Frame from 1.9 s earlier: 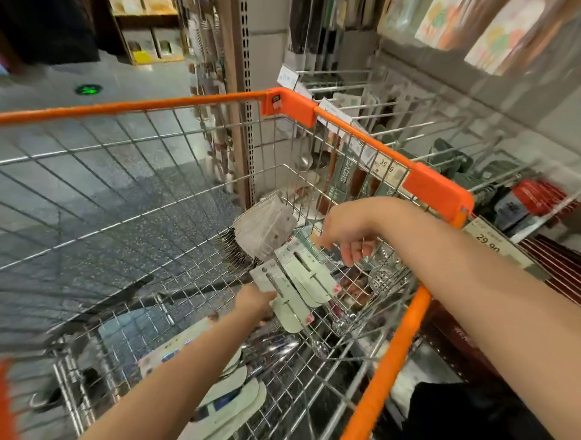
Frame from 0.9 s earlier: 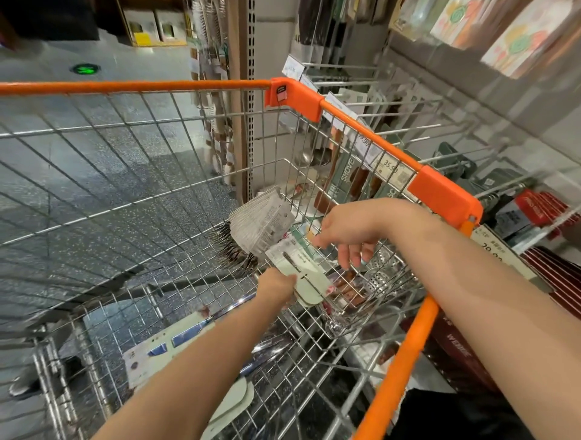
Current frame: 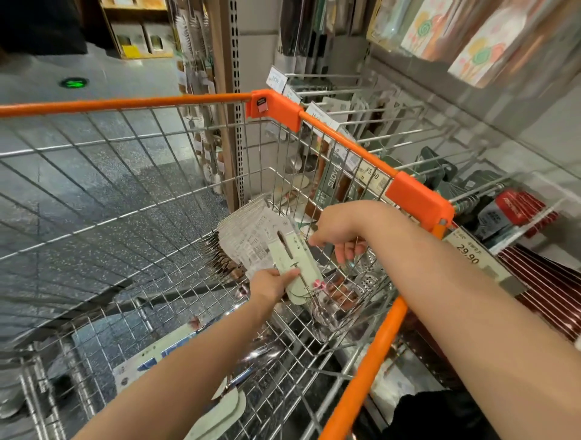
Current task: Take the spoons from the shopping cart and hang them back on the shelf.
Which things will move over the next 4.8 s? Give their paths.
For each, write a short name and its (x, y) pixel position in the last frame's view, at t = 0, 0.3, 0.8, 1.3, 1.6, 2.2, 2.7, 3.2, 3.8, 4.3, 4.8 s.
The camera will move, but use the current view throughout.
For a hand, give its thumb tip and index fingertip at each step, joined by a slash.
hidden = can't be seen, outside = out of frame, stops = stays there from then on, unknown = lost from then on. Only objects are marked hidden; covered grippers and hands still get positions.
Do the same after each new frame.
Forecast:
steel spoon on green card: (296, 265) (297, 205) outside outside outside outside hidden hidden hidden hidden hidden
steel spoon on green card: (290, 270) (287, 210) (478, 40) outside outside outside outside outside outside outside outside
left hand: (297, 272)/(293, 284) (297, 220)/(297, 227) (492, 59)/(487, 76) outside outside outside outside outside outside outside outside
right hand: (311, 238)/(322, 237) (312, 176)/(321, 165) (548, 150)/(511, 180) outside outside outside outside outside outside outside outside

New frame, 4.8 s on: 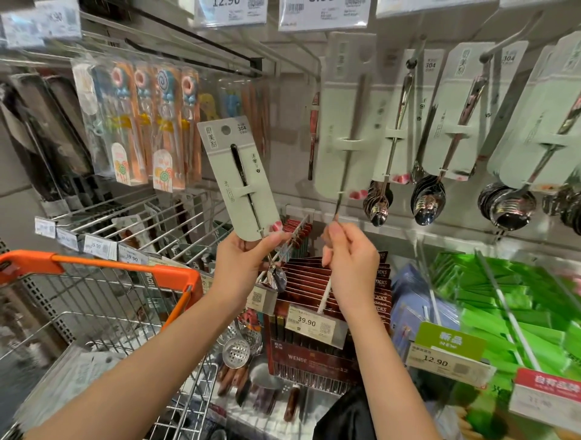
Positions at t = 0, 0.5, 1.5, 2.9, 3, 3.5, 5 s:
steel spoon on green card: (349, 143) (408, 145) (403, 134) (396, 132) (396, 132) hidden hidden
steel spoon on green card: (246, 191) (242, 189) (245, 189) (251, 182) (273, 167) (393, 151) (339, 165)
left hand: (285, 231)/(282, 222) (279, 230)/(275, 221) (282, 231)/(277, 222) (281, 226)/(282, 217) (270, 220)/(283, 216) (251, 213)/(275, 215) (91, 279)/(102, 273)
right hand: (334, 223)/(321, 240) (363, 222)/(344, 238) (371, 213)/(358, 238) (279, 259)/(274, 268) (291, 247)/(284, 259) (351, 229)/(341, 242) (131, 255)/(126, 274)

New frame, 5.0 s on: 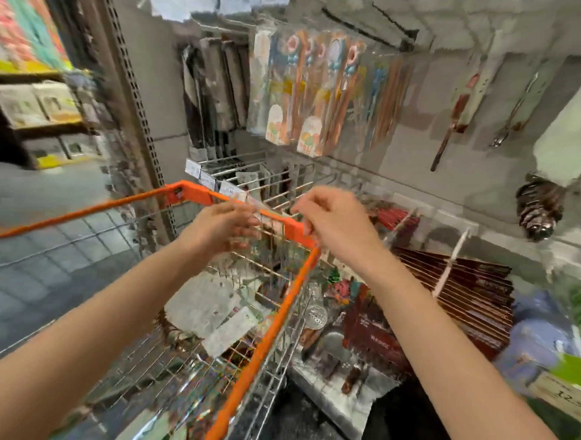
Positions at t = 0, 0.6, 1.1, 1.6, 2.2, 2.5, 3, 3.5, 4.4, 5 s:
small fork on green card: hidden hidden hidden hidden hidden hidden (224, 321) (222, 323) (210, 316) (219, 316)
left hand: (250, 216)/(259, 213) (178, 356)/(177, 346) (205, 355)/(176, 331) (207, 346)/(175, 330) (205, 346)/(179, 334) (204, 348)/(183, 331) (205, 350)/(194, 347) (203, 346)/(196, 347) (197, 338)/(180, 328) (219, 327)/(179, 321)
right hand: (297, 203)/(292, 217) (202, 255)/(209, 259) (221, 277)/(217, 281) (215, 284)/(222, 279) (208, 287)/(216, 283) (205, 287)/(215, 286) (204, 288)/(216, 287) (203, 286)/(215, 285) stops

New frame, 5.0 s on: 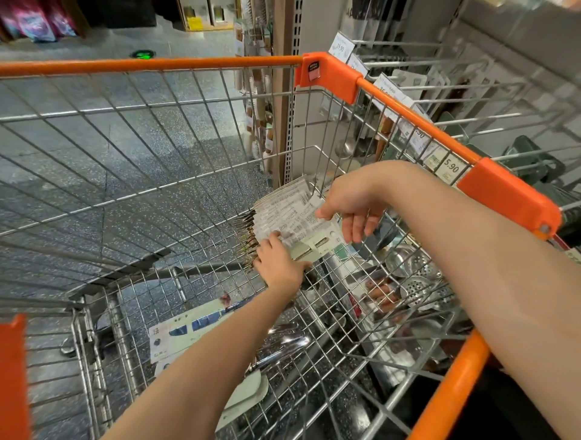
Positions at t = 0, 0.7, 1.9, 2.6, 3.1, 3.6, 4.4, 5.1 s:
small fork on green card: (313, 247) (304, 234) (277, 199) outside hidden outside outside outside
left hand: (310, 259)/(273, 234) (303, 249)/(276, 233) (290, 215)/(290, 216) (511, 74)/(457, 155) outside outside outside outside
right hand: (312, 212)/(326, 215) (314, 211)/(327, 215) (302, 185)/(326, 187) outside unknown

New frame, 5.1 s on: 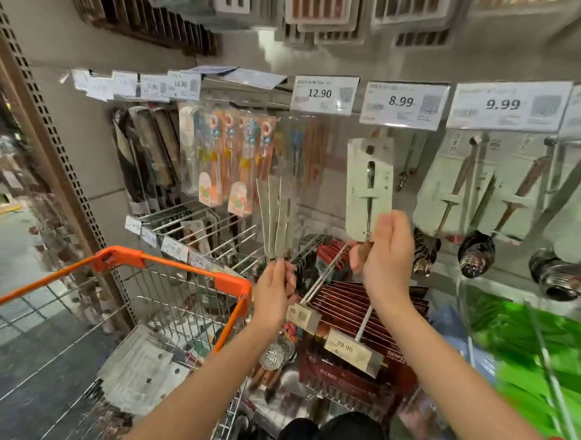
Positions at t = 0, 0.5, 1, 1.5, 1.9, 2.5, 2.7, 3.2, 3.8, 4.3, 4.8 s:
small fork on green card: (370, 192) (389, 168) (392, 163) (392, 163) (392, 163) (392, 163) (392, 163) (392, 163) hidden hidden hidden
small fork on green card: (286, 220) (301, 223) (317, 226) (333, 210) (377, 176) (382, 168) (388, 167) (398, 163) (398, 163) hidden hidden
small fork on green card: (276, 220) (287, 220) (296, 220) (299, 221) (294, 220) (291, 219) (289, 218) (295, 220) (344, 208) (386, 167) (386, 165)
small fork on green card: (264, 220) (275, 221) (278, 220) (280, 220) (274, 218) (270, 219) (268, 219) (274, 219) (301, 227) stops
left hand: (281, 259)/(294, 270) (288, 262)/(303, 266) (299, 263)/(308, 266) (292, 261)/(305, 271) (287, 259)/(303, 268) (284, 260)/(300, 268) (283, 260)/(300, 268) (280, 256)/(302, 269) (291, 265)/(311, 278) stops
right hand: (385, 212)/(370, 228) (401, 184)/(388, 202) (309, 254)/(307, 268) (340, 234)/(331, 254) (382, 207)/(368, 223) (388, 193)/(374, 213) (393, 194)/(381, 212) (326, 243)/(317, 261) (345, 235)/(338, 241) (396, 192)/(387, 203) (368, 207)/(368, 220)

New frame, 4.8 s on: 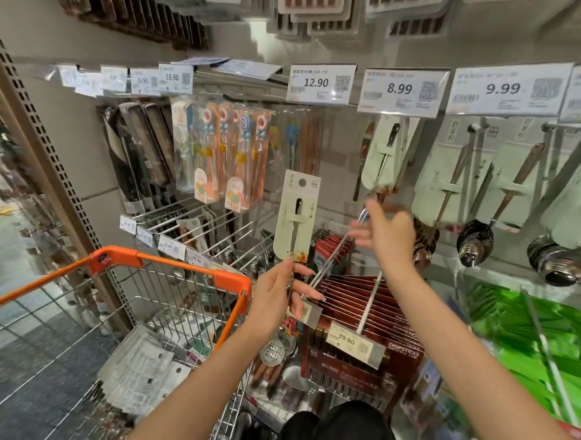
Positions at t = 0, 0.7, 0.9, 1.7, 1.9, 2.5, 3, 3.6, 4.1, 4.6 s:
small fork on green card: (296, 218) (325, 204) (368, 171) (387, 152) (385, 154) hidden hidden hidden hidden hidden
small fork on green card: hidden hidden hidden hidden hidden hidden (152, 393) (152, 393) (160, 389) (173, 398)
left hand: (288, 258)/(310, 274) (288, 257)/(316, 272) (290, 258)/(316, 273) (291, 259)/(310, 269) (274, 260)/(285, 263) (131, 359)/(137, 365) (128, 423)/(112, 410) (155, 419)/(109, 430) (158, 416)/(132, 415) (176, 414)/(155, 415)
right hand: (367, 198)/(367, 212) (325, 232)/(321, 241) (365, 202)/(361, 212) (380, 181)/(377, 189) (343, 231)/(342, 234) (150, 306)/(149, 315) (167, 348)/(167, 344) (168, 349)/(170, 347) (166, 354)/(168, 351) (164, 356)/(168, 357)

